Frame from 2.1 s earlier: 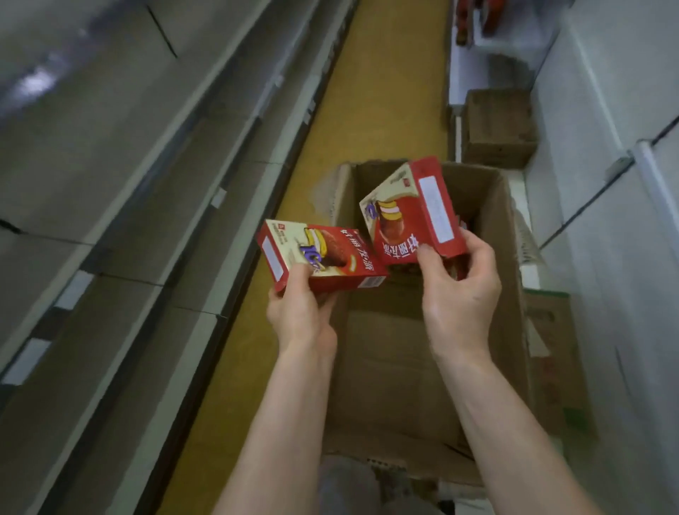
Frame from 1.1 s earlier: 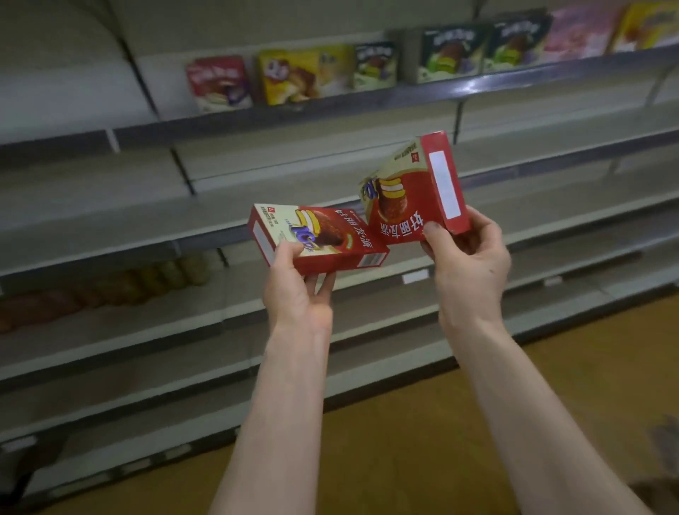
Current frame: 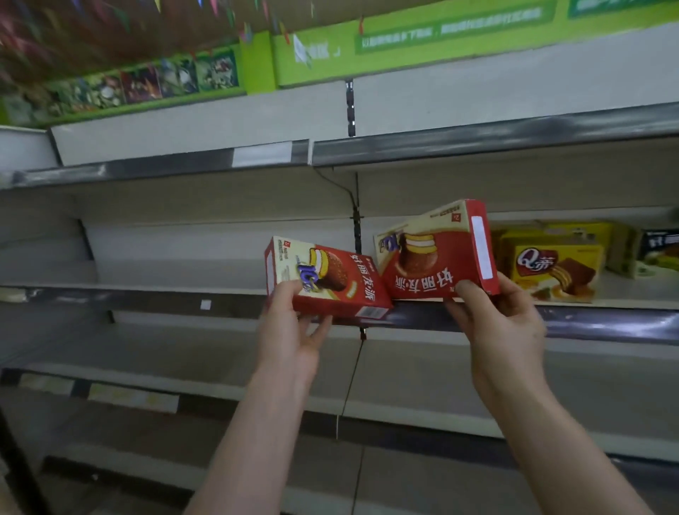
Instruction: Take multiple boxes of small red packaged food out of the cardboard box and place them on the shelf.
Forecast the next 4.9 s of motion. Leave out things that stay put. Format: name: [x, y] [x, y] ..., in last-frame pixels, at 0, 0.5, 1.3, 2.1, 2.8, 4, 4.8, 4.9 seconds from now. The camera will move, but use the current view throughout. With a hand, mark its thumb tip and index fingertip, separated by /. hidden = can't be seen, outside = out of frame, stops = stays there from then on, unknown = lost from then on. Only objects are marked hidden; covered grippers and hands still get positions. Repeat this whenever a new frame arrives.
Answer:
red Choco Pie box: [435, 253] [365, 229] [325, 245] [357, 238] [336, 219] [336, 219] hidden hidden
red Choco Pie box: [327, 279] [308, 262] [301, 254] [315, 257] [320, 244] [351, 248] [358, 241] [358, 241]
left hand: [312, 284]/[302, 279] [285, 226]/[300, 246] [292, 227]/[305, 234] [298, 230]/[312, 239] [297, 238]/[296, 238] [335, 257]/[328, 232] [356, 258]/[350, 214] [356, 257]/[349, 216]
right hand: [460, 278]/[480, 267] [378, 210]/[391, 210] [338, 252]/[340, 255] [378, 224]/[382, 216] [344, 245]/[333, 216] [370, 245]/[381, 224] [375, 235]/[373, 215] [376, 230]/[373, 216]

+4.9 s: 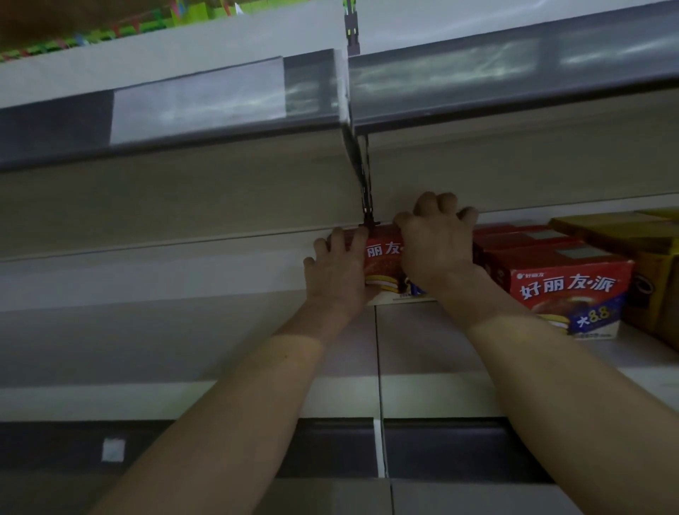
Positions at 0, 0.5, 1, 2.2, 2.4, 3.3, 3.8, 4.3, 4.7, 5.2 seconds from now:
left hand: [380, 289]/[361, 224] [369, 282]/[357, 221] [441, 320]/[433, 297] unknown
right hand: [414, 247]/[403, 223] [412, 282]/[407, 233] [496, 315]/[486, 298] unknown

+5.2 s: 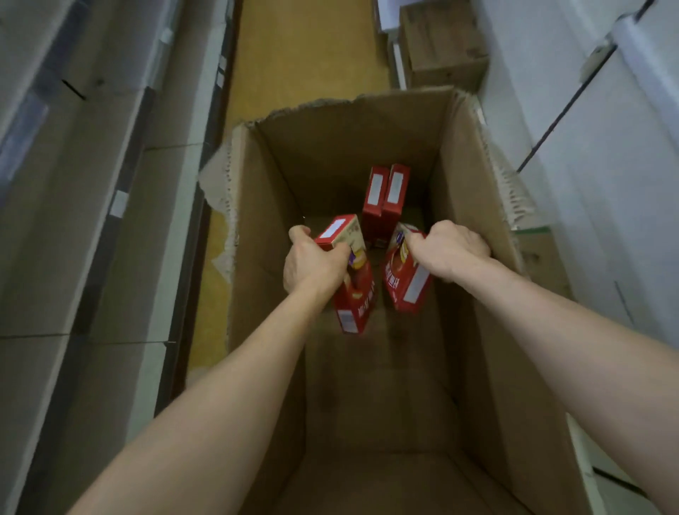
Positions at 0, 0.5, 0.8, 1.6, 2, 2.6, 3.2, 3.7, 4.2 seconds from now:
red Choco Pie box: [407, 268] [348, 191] outside hidden hidden hidden hidden hidden hidden
red Choco Pie box: [350, 272] [246, 252] outside hidden hidden hidden hidden hidden hidden
left hand: [343, 238]/[307, 228] [80, 162]/[110, 194] unknown
right hand: [408, 227]/[427, 246] [332, 75]/[362, 134] unknown

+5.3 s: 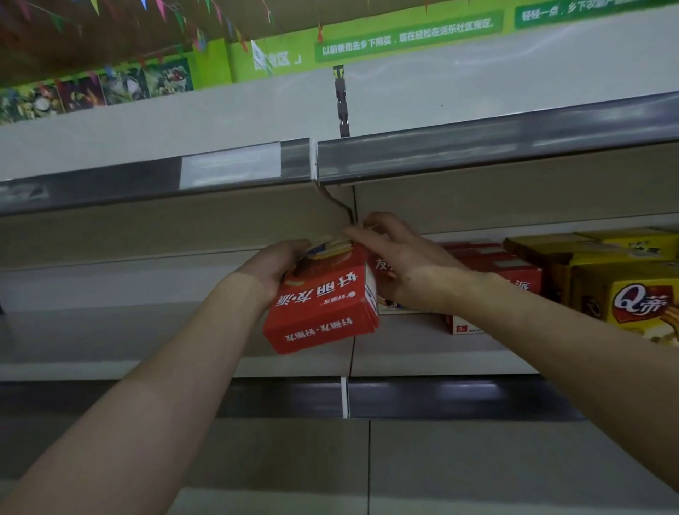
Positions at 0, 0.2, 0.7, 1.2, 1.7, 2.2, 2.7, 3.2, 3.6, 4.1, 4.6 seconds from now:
red Choco Pie box: [324, 295] [328, 301] [369, 281] [360, 291] [346, 276] [368, 300] [379, 293] [374, 290] [373, 289] [389, 286] [389, 286]
left hand: [310, 247]/[318, 261] [336, 262]/[337, 280] [310, 234]/[342, 269] [349, 289]/[351, 282] [322, 278]/[324, 261] [358, 286]/[363, 259] [358, 287]/[335, 249] [361, 291]/[340, 253] [368, 303]/[344, 253] [374, 276]/[364, 253] [493, 345]/[485, 341]
right hand: [371, 286]/[346, 227] [371, 282]/[354, 245] [386, 255]/[386, 254] [365, 252]/[372, 243] [384, 258]/[401, 218] [386, 290]/[380, 257] [412, 281]/[397, 244] [399, 282]/[389, 237] [398, 295]/[387, 242] [412, 305]/[390, 280] [551, 394]/[539, 374]

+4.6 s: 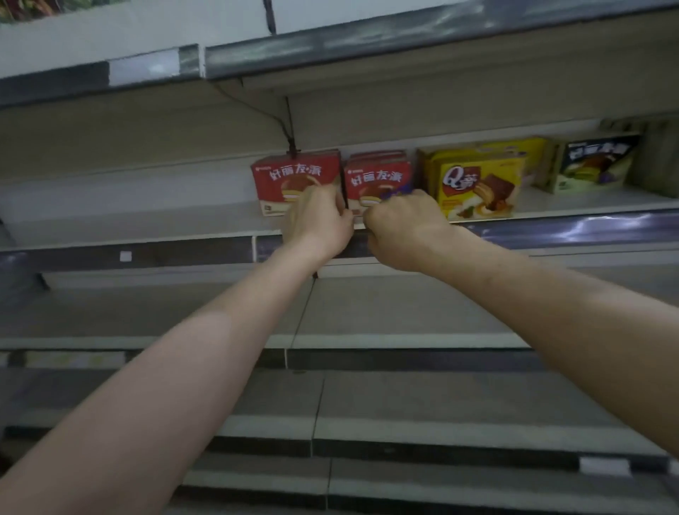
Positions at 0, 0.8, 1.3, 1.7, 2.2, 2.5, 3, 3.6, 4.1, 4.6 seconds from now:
left hand: [342, 204]/[342, 204] outside unknown
right hand: [366, 228]/[370, 222] outside unknown

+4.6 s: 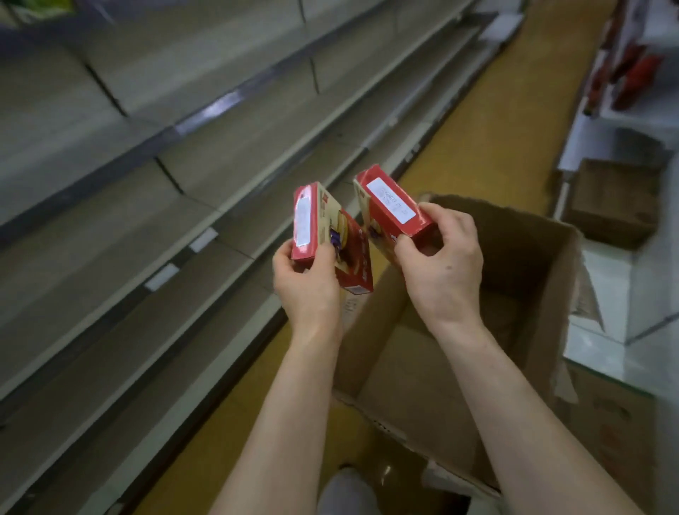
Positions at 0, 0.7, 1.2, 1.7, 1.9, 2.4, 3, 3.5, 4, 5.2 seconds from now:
red Choco Pie box: [331, 236] outside outside hidden hidden hidden hidden hidden hidden outside
red Choco Pie box: [393, 212] outside outside outside outside outside outside outside outside hidden
left hand: [324, 239]/[300, 234] outside outside unknown
right hand: [392, 230]/[418, 200] outside outside outside outside outside outside outside outside outside

